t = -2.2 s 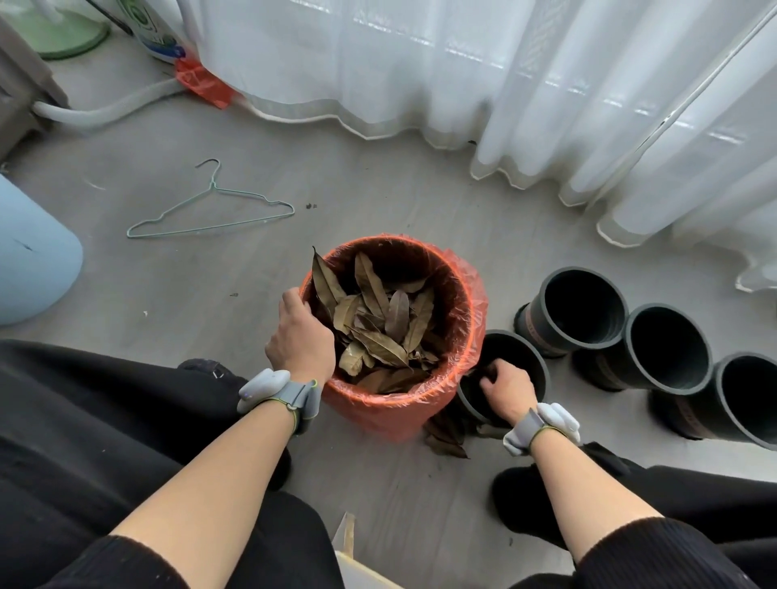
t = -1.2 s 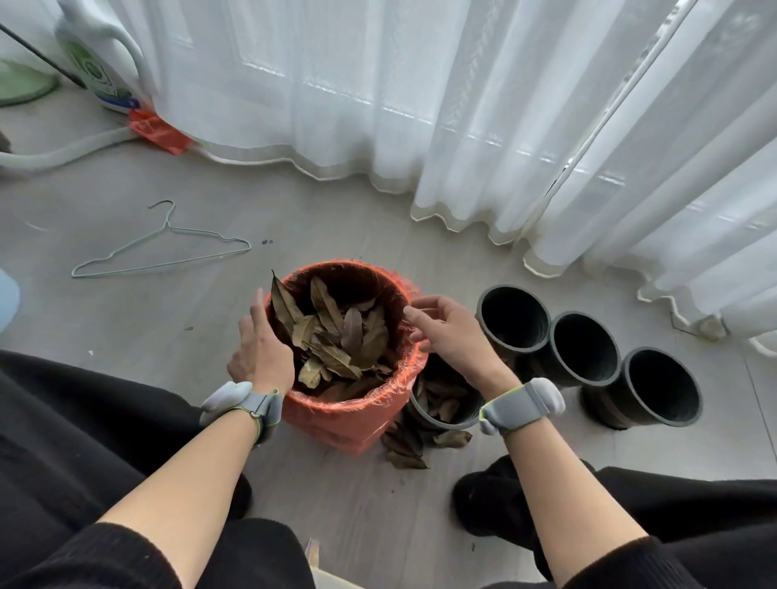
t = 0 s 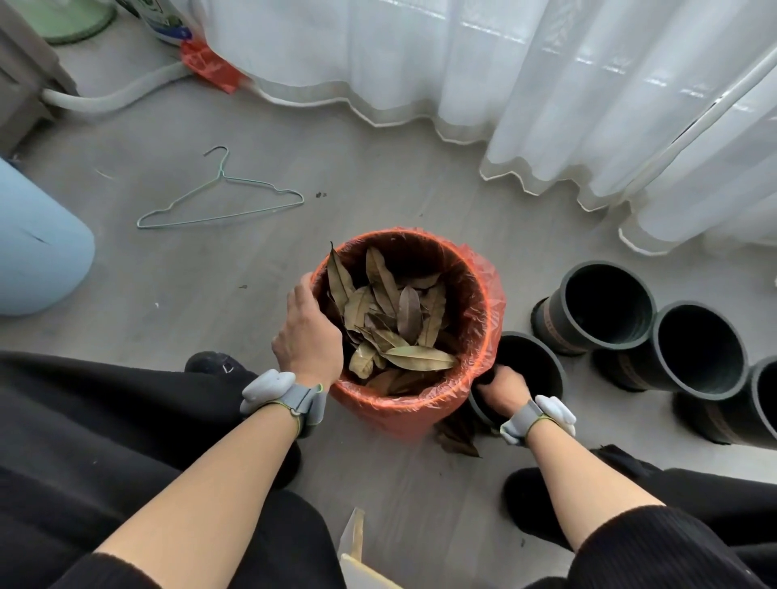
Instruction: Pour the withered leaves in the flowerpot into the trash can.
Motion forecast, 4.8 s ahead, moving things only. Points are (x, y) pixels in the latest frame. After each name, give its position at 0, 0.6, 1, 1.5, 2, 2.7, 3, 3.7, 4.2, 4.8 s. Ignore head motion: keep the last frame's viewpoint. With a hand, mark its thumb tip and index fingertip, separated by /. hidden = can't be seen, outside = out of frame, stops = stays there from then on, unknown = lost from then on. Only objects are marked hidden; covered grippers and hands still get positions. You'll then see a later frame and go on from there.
bunch of withered leaves: hidden (517, 380) (543, 341) (405, 329) (405, 329) (405, 329) (405, 329) (405, 329) hidden hidden
bunch of withered leaves: hidden hidden hidden hidden hidden hidden (499, 363) (563, 287) (388, 322) (388, 322)
right hand: (476, 384)/(482, 381) (515, 386)/(517, 380) (548, 352)/(548, 346) (465, 311)/(469, 299) (497, 395)/(516, 357) (504, 383)/(502, 375) (507, 382)/(511, 376) (567, 303)/(563, 294) (434, 282)/(443, 264) (477, 381)/(518, 367)

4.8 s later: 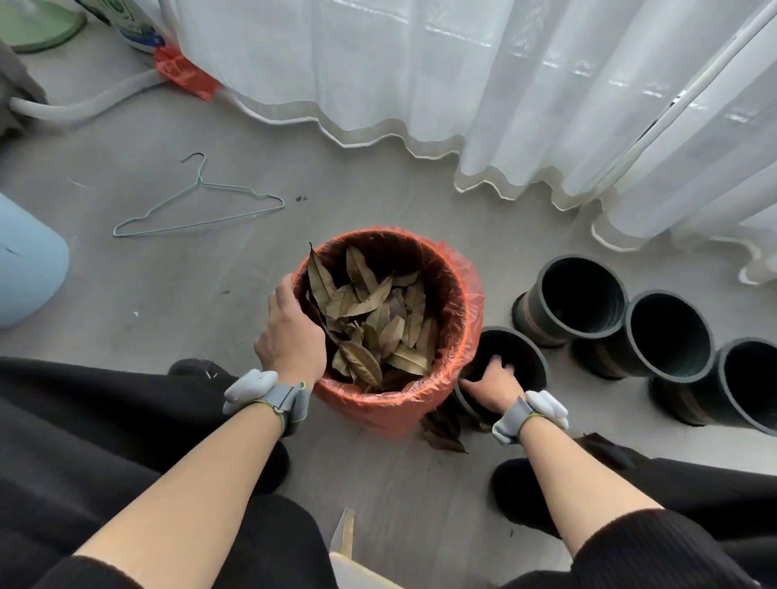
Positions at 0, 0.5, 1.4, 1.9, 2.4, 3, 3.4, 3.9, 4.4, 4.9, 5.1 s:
bunch of withered leaves: hidden hidden (501, 370) (460, 288) (377, 340) (377, 340) (377, 340) (377, 340) (377, 340) hidden hidden
bunch of withered leaves: hidden hidden hidden hidden hidden hidden hidden (467, 377) (513, 310) (385, 328) (385, 328)
right hand: (455, 377)/(494, 361) (467, 365)/(474, 364) (506, 376)/(513, 366) (469, 290)/(474, 271) (491, 287)/(495, 276) (458, 384)/(470, 357) (460, 382)/(462, 361) (480, 372)/(473, 370) (521, 312)/(510, 306) (469, 287)/(461, 281) (498, 330)/(493, 328)

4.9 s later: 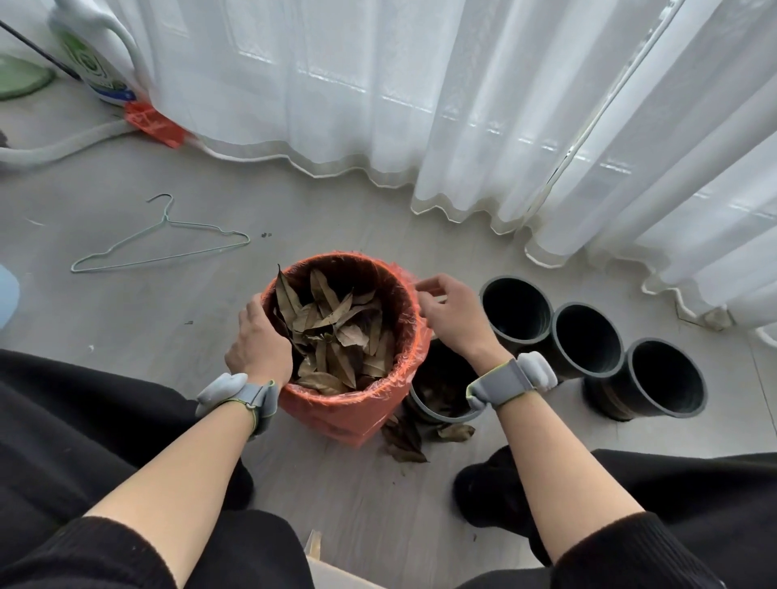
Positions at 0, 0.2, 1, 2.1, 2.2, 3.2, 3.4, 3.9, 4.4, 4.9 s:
bunch of withered leaves: hidden hidden hidden (464, 328) (461, 301) (377, 346) stops
bunch of withered leaves: hidden hidden hidden hidden hidden hidden hidden hidden (440, 377) (458, 284)
right hand: (421, 294)/(414, 290) (450, 336)/(447, 336) (421, 383)/(425, 384) (461, 334)/(464, 329) (453, 308)/(458, 303) (417, 399)/(441, 371) (422, 396)/(436, 378) (421, 393)/(429, 390) (438, 386)/(443, 384) (450, 295)/(449, 297)

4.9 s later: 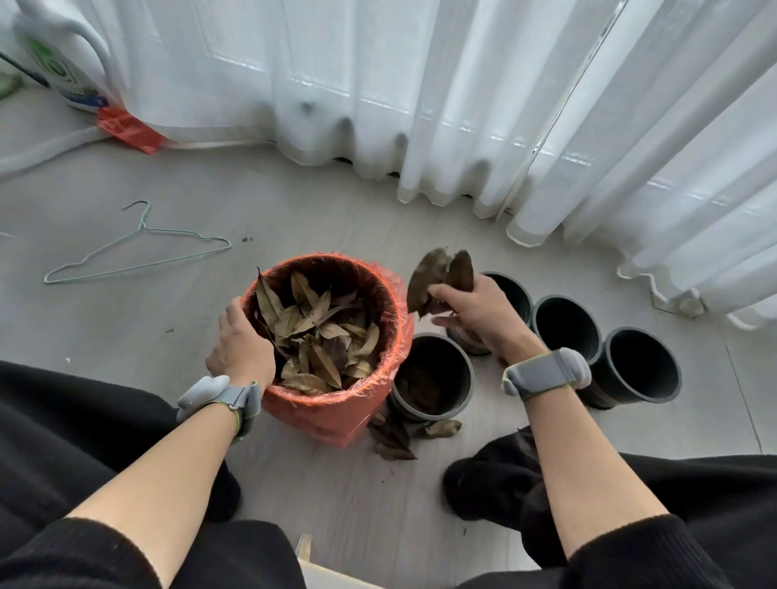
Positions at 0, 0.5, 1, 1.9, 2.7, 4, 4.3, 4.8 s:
bunch of withered leaves: (438, 279) (331, 344) (331, 344) (331, 344) (331, 344) hidden hidden hidden
bunch of withered leaves: hidden hidden hidden hidden (437, 383) (311, 362) stops
left hand: (243, 341)/(239, 305) (244, 338)/(239, 301) (246, 327)/(241, 298) (241, 323)/(235, 299) (245, 337)/(238, 302) (245, 330)/(239, 298) (242, 327)/(236, 300) (239, 324)/(235, 300)
right hand: (431, 291)/(429, 293) (345, 295)/(353, 274) (416, 392)/(432, 361) (421, 397)/(421, 385) (441, 381)/(442, 376) (423, 387)/(431, 366) (411, 393)/(420, 381) (403, 388)/(407, 384)

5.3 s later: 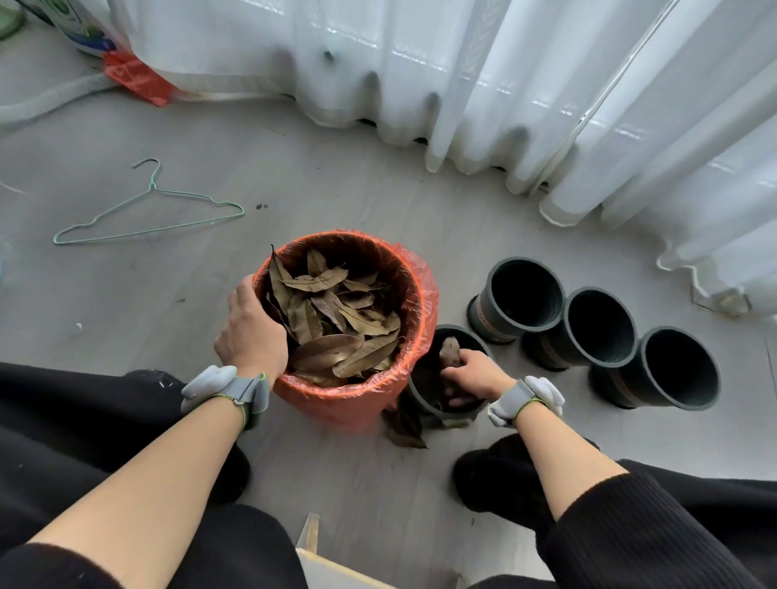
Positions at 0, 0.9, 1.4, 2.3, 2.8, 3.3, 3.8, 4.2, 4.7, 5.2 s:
dark plastic flowerpot: (449, 373) (449, 373) (455, 377) (405, 242) (295, 212) (263, 187) (317, 214) (309, 211) (263, 153) (414, 163)
bunch of withered leaves: (452, 364) (368, 323) stops
left hand: (254, 313)/(248, 280) (234, 300)/(244, 301) (258, 284)/(253, 270) (329, 199)/(420, 237) (310, 235)/(265, 231) (319, 230)/(194, 162) (372, 269)/(228, 167) (374, 267)/(229, 163) (346, 219)/(188, 127) (420, 180)/(362, 176)
right hand: (444, 373)/(445, 370) (388, 285)/(392, 278) (498, 398)/(494, 395) (488, 232)/(482, 212) (386, 211)/(375, 211) (478, 160)/(466, 169) (410, 172)/(405, 185) (391, 179)/(386, 193) (508, 124)/(465, 149) (491, 237)/(477, 197)

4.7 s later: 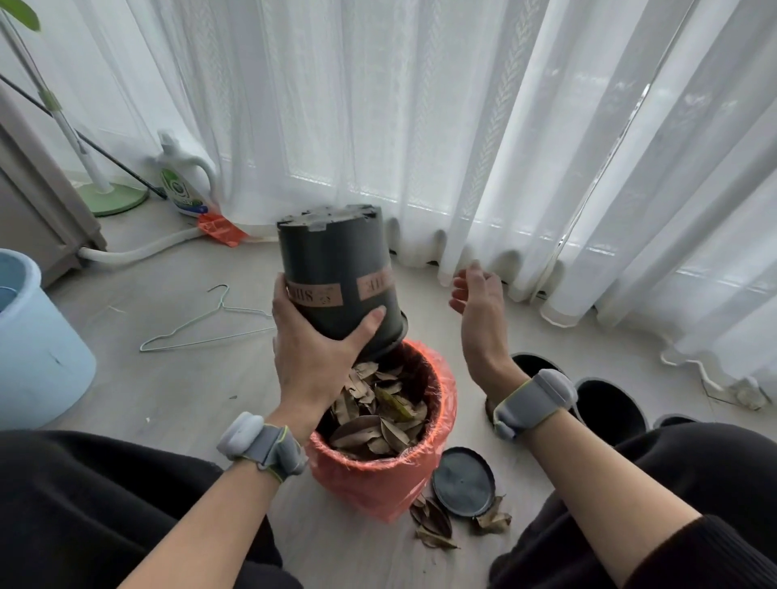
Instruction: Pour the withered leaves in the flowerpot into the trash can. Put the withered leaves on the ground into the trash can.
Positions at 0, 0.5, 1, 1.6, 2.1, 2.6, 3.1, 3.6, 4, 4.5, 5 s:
orange trash can with red liner: (381, 427) (381, 427) (381, 427) (381, 427) (381, 427) (374, 388) (387, 368) (382, 368) stops
dark plastic flowerpot: (340, 282) (425, 284) (527, 414) (482, 458) (472, 383) (462, 362) stops
dark brown withered leaves: (432, 517) (432, 517) (432, 517) (432, 517) (432, 517) (432, 517) (432, 517) (414, 518) (448, 527) (452, 384) (411, 375)
left hand: (384, 316)/(297, 270) (427, 293)/(389, 292) (464, 366)/(459, 371) (409, 360)/(410, 355) (321, 359)/(295, 350) (297, 359)/(295, 374) (314, 350)/(312, 365) (310, 352)/(307, 366) (308, 354)/(304, 367) (312, 353)/(309, 367) (312, 351)/(309, 364)
right hand: (475, 262)/(453, 275) (478, 329)/(466, 303) (550, 443)/(542, 456) (501, 488)/(500, 497) (481, 399)/(475, 417) (490, 442)/(483, 455) (416, 510)/(436, 480) (415, 517)/(420, 499) (444, 503)/(443, 499) (449, 349)/(451, 348) (502, 459)/(507, 460)

